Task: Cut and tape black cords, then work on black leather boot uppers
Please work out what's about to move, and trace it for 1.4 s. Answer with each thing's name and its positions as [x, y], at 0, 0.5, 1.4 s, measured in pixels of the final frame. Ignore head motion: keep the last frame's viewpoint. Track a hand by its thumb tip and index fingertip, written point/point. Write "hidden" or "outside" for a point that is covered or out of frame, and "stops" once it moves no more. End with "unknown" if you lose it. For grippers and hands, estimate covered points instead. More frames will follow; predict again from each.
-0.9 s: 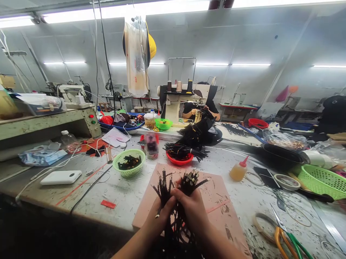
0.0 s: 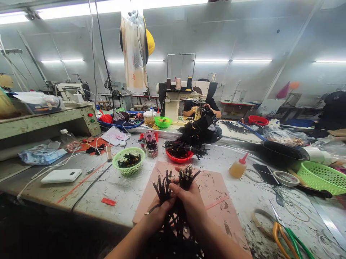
left hand: [174, 197]/[175, 187] [176, 198]/[176, 188] [177, 204]/[182, 191]
right hand: [170, 184]/[175, 170] [170, 185]/[174, 170] [168, 192]/[170, 186]

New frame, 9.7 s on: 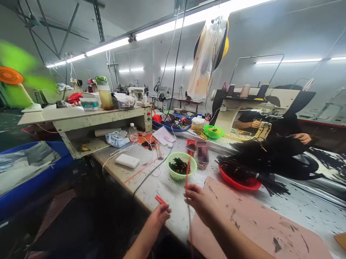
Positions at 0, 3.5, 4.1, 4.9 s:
long red tape strip: [188, 198] [163, 159] stops

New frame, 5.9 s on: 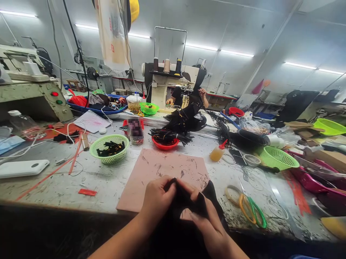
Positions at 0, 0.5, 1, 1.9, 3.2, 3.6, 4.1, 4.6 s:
black leather boot upper: [183, 212] [182, 212] [178, 217] [172, 220] [178, 238] stops
left hand: [175, 183]/[179, 188] [173, 186]/[178, 193] [173, 190]/[178, 193] [172, 199]/[185, 184] [162, 214]/[162, 204] [166, 218]/[165, 206] [165, 213]/[166, 204] [164, 208]/[168, 207]
right hand: [193, 213]/[185, 188] [196, 216]/[182, 197] [190, 219]/[174, 183] [178, 228]/[172, 219] [164, 205]/[167, 206] [163, 205]/[166, 208] [164, 203]/[168, 209] [165, 204]/[169, 210]

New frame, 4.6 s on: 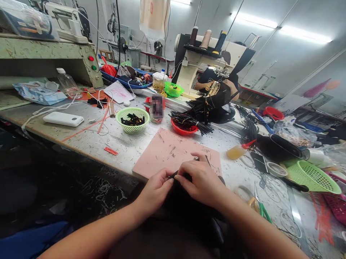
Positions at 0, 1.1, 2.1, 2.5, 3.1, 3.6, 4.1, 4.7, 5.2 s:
black leather boot upper: [185, 206] [193, 199] [198, 193] [194, 196] [186, 183] [181, 187] [179, 192] [176, 191] [175, 191]
left hand: [177, 178]/[180, 178] [189, 178]/[185, 176] [189, 180]/[188, 179] [191, 181]/[188, 172] [174, 171]/[169, 163] [170, 179]/[167, 172] [171, 182]/[169, 175] [172, 179]/[173, 174] [171, 170]/[167, 178]
right hand: [178, 175]/[181, 181] [193, 173]/[189, 174] [199, 163]/[199, 152] [190, 175]/[189, 156] [197, 187]/[196, 190] [182, 182]/[185, 180] [180, 174]/[184, 165] [176, 172]/[180, 166] [176, 174]/[178, 169]

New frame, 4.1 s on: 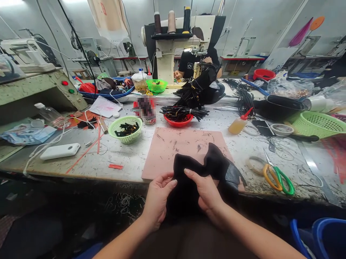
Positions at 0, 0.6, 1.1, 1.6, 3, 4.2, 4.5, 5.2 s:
black leather boot upper: [190, 186] [187, 186] [186, 187] [189, 180] [204, 178] [201, 224] [197, 222] [195, 222]
left hand: [179, 180]/[176, 173] [180, 176]/[179, 170] [176, 167]/[175, 176] [170, 165]/[167, 174] [185, 216]/[188, 188] [194, 195]/[197, 188] [193, 195]/[191, 179] [191, 194]/[191, 186]
right hand: [185, 168]/[188, 158] [181, 168]/[184, 160] [182, 169]/[183, 163] [195, 198]/[196, 201] [199, 206]/[207, 217] [202, 198]/[205, 208] [201, 198]/[200, 205] [199, 198]/[199, 208]

